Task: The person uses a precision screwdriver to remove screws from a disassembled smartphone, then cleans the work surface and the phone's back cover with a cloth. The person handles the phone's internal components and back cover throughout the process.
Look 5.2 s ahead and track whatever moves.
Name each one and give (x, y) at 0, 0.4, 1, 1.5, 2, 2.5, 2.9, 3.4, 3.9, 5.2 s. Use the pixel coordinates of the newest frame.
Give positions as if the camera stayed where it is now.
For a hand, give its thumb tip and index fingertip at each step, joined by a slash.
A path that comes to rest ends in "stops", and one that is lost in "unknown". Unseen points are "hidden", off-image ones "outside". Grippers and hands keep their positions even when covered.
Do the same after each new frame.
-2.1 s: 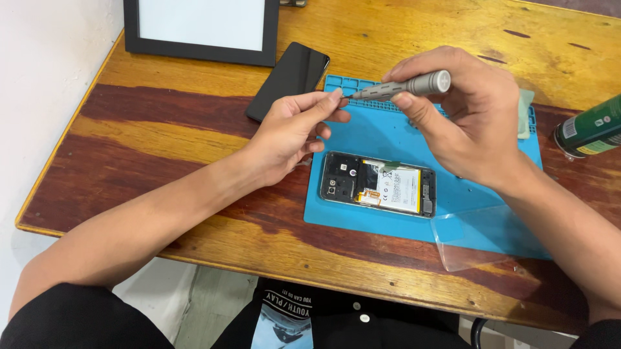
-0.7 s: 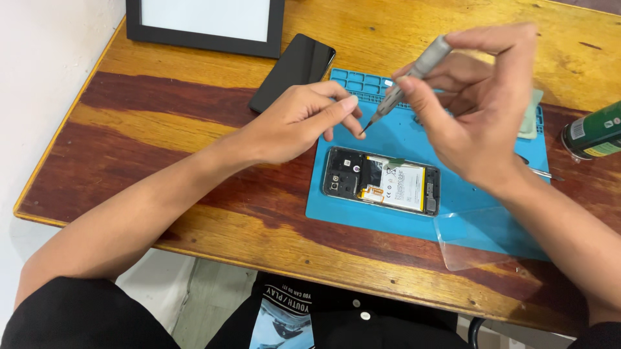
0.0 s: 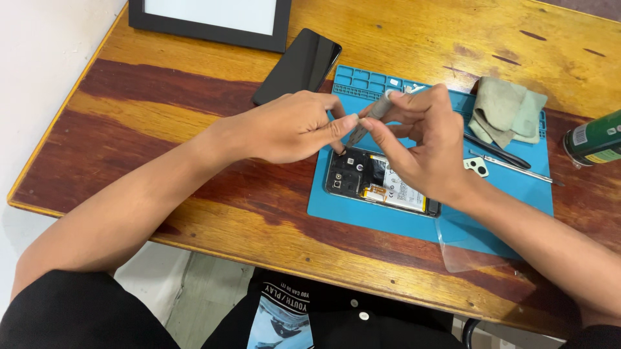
gray precision screwdriver: (372, 116) (367, 122) (355, 127) (370, 130) (370, 133) (462, 119) (497, 117) (471, 95) (432, 99) (401, 113)
left hand: (354, 123)/(335, 153) (351, 113)/(338, 138) (339, 100)/(300, 121) (343, 107)/(318, 123) (336, 116)/(326, 114) (440, 159)/(422, 156) (485, 188)/(478, 186) (375, 136)/(368, 139) (357, 134)/(353, 140) (358, 137)/(354, 142)
right hand: (370, 120)/(400, 100) (364, 128)/(387, 109) (369, 131)/(374, 120) (387, 123)/(380, 121) (371, 162)/(375, 138) (456, 129)/(497, 103) (496, 126)/(572, 88) (477, 97)/(556, 55) (440, 95)/(507, 81) (402, 118)/(440, 94)

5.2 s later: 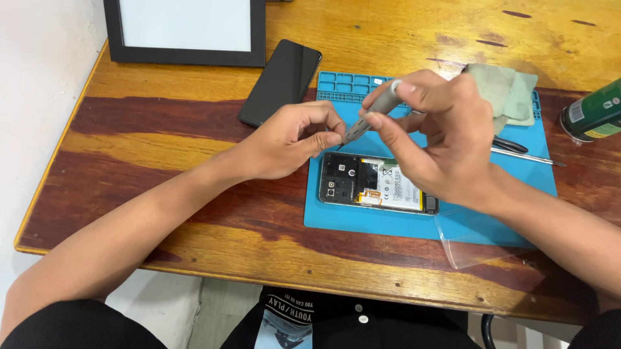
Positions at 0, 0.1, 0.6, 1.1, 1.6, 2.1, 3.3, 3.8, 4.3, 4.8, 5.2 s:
gray precision screwdriver: (373, 113) (372, 113) (389, 103) (387, 103) (385, 102) (404, 103) (462, 125) (462, 125) (466, 124) (474, 121) (487, 115)
left hand: (341, 139)/(339, 144) (338, 134)/(336, 141) (335, 122)/(338, 139) (339, 125)/(339, 140) (338, 123)/(337, 142) (349, 125)/(352, 140) (419, 172)/(430, 161) (417, 173)/(430, 161) (419, 172)/(432, 161) (424, 171)/(431, 160) (427, 170)/(432, 166)
right hand: (376, 117)/(406, 90) (377, 117)/(409, 91) (396, 105)/(445, 82) (393, 104)/(442, 79) (393, 105)/(439, 81) (409, 106)/(459, 79) (463, 119)/(496, 97) (460, 119)/(495, 100) (467, 117)/(498, 100) (482, 111)/(520, 94) (498, 104)/(540, 91)

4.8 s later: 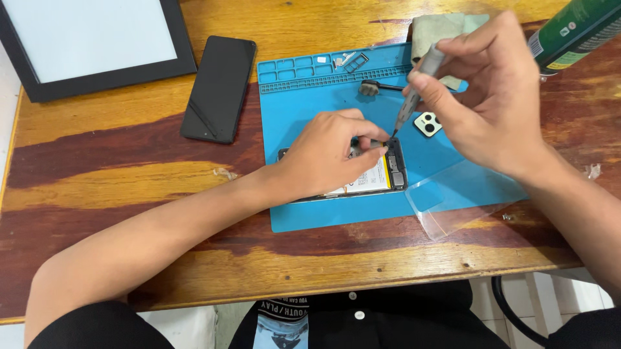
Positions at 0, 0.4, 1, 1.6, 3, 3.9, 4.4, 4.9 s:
gray precision screwdriver: (415, 92) (426, 84) (437, 72) (432, 74) (402, 105) (401, 111) (399, 110) (397, 115)
left hand: (381, 155)/(388, 140) (385, 151)/(391, 146) (383, 129)/(382, 128) (384, 132)/(385, 135) (385, 114)/(382, 143) (386, 113)/(382, 145) (374, 99)/(382, 132) (370, 95)/(378, 134)
right hand: (422, 80)/(456, 52) (436, 68)/(475, 46) (460, 65)/(504, 38) (446, 65)/(491, 41) (399, 102)/(424, 74) (405, 111)/(424, 95) (411, 114)/(427, 97) (409, 125)/(429, 111)

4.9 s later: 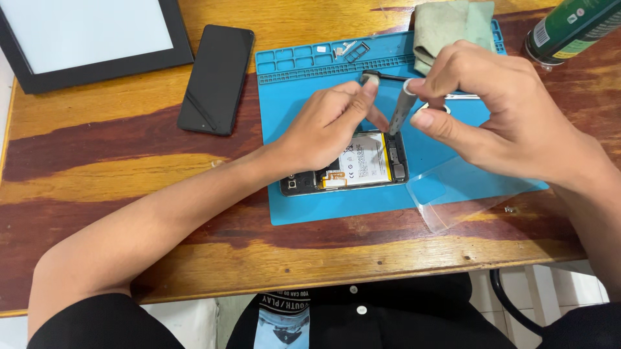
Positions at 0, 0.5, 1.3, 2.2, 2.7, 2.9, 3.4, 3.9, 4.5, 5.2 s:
gray precision screwdriver: (401, 110) (402, 115) (504, 44) (439, 98) (408, 168) (392, 205) (389, 189) (389, 185) (389, 187) (389, 191)
opened smartphone with exposed battery: (344, 167) (344, 167) (344, 167) (341, 166) (332, 166) (335, 168) stops
pale green camera lens cover: (431, 114) (431, 114) (431, 114) (417, 116) (361, 169) (346, 176) (311, 162) (296, 181) stops
left hand: (373, 89)/(381, 129) (371, 83)/(381, 129) (338, 142)/(337, 115) (303, 207)/(291, 142) (337, 212)/(329, 174) (336, 203)/(337, 183) (302, 159)/(312, 140) (288, 170)/(288, 165) (293, 186)/(286, 166) (296, 197)/(291, 170)
right hand: (414, 119)/(434, 105) (410, 134)/(423, 107) (456, 51)/(477, 45) (424, 141)/(429, 96) (367, 179)/(374, 142) (357, 190)/(364, 151) (349, 195)/(354, 153) (357, 184)/(354, 157) (358, 186)/(355, 163) (360, 191)/(356, 167)

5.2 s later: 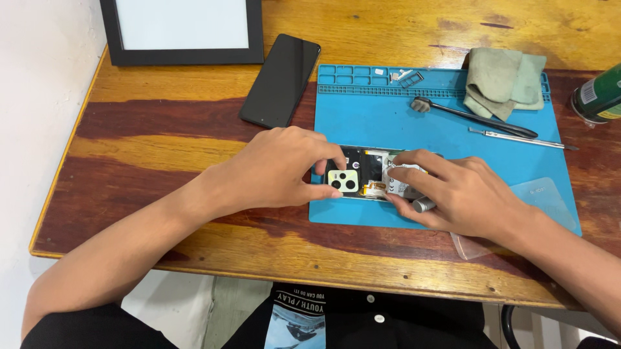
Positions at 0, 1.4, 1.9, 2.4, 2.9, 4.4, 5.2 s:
gray precision screwdriver: (424, 205) (406, 199) (406, 199) (406, 200) (408, 194) (503, 169) (581, 141)
transparent phone back cover: (516, 211) (516, 211) (516, 211) (516, 211) (516, 211) (516, 211) (526, 152)
left hand: (338, 195)/(336, 169) (317, 193)/(330, 168) (315, 194)/(323, 173) (328, 193)/(333, 162) (329, 190)/(332, 167) (325, 186)/(339, 164) (326, 191)/(338, 166)
right hand: (395, 200)/(396, 177) (377, 213)/(357, 190) (377, 213)/(358, 187) (378, 213)/(358, 187) (381, 212)/(356, 187) (490, 225)/(481, 173) (503, 157)/(517, 151)

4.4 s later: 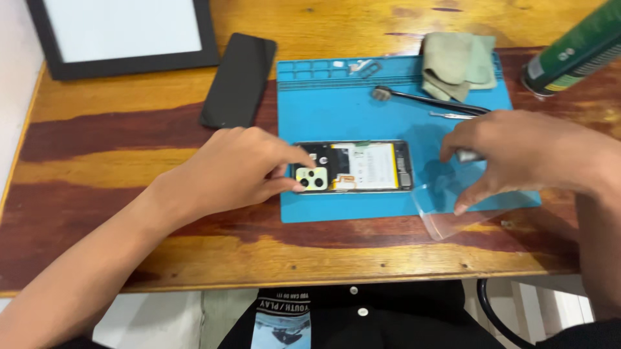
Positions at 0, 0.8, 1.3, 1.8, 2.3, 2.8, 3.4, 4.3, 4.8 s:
gray precision screwdriver: (469, 155) (533, 123) (460, 149) (401, 171) (388, 181) (410, 167) (418, 154) (412, 147) (411, 146)
transparent phone back cover: (468, 199) (488, 137) (344, 165) (337, 166) (336, 170) (339, 172) (346, 167) stops
left hand: (298, 191)/(310, 167) (299, 196)/(308, 169) (293, 196)/(279, 169) (294, 186)/(275, 153) (300, 203)/(298, 146) (302, 203)/(298, 145) (306, 191)/(303, 139) (315, 192)/(326, 135) (312, 201)/(331, 133)
right hand: (462, 211)/(449, 160) (466, 144)/(478, 137) (342, 201)/(358, 178) (368, 199)/(365, 150) (356, 201)/(344, 155) (379, 208)/(367, 131) (380, 168)/(385, 149) (374, 166)/(372, 142) (376, 163)/(371, 135)

